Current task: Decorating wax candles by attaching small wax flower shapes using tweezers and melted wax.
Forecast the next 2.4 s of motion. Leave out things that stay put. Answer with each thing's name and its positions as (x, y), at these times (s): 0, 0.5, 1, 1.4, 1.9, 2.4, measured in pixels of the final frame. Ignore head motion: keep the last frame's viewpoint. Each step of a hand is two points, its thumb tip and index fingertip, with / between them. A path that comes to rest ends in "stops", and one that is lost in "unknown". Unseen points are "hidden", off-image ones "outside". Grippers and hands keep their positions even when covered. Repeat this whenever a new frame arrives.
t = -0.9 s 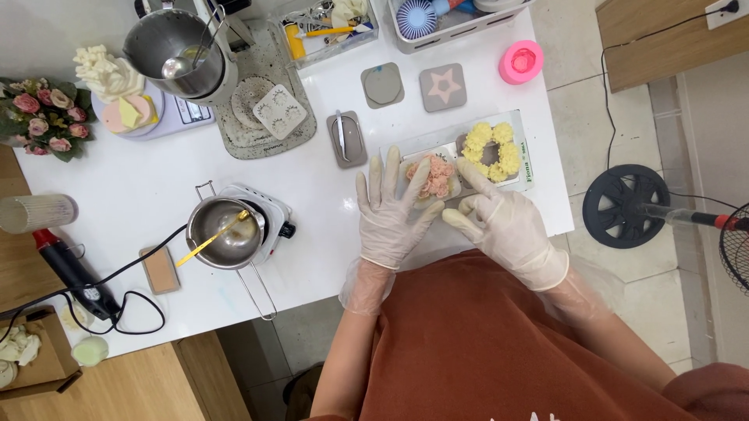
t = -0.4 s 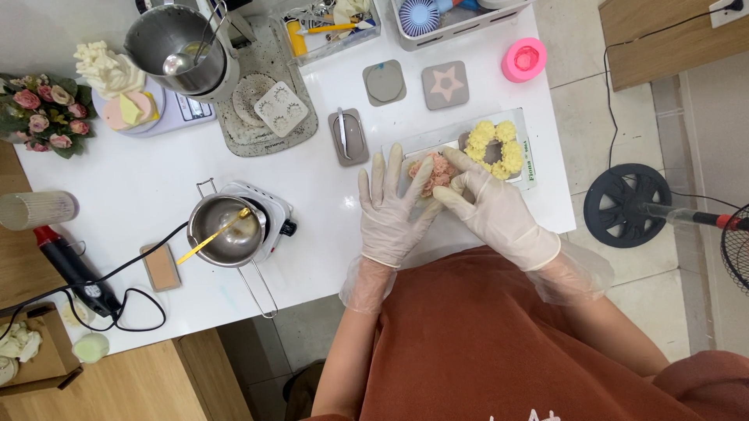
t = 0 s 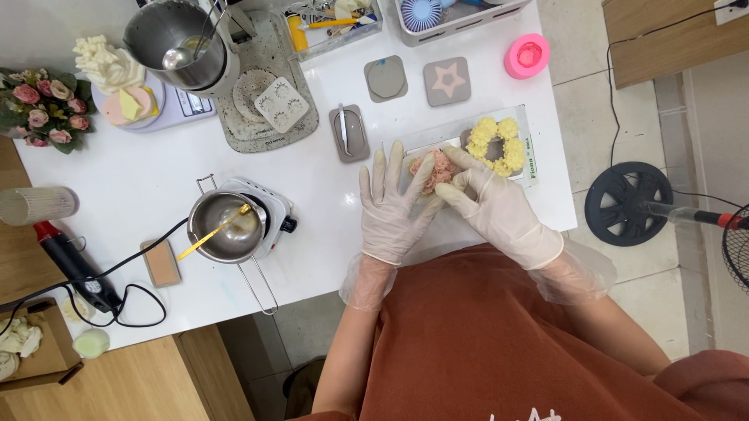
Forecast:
left hand: (444, 201)/(428, 157) (444, 201)/(430, 159) (435, 185)/(412, 151) (434, 181)/(418, 152) (442, 181)/(422, 149) (448, 183)/(423, 146)

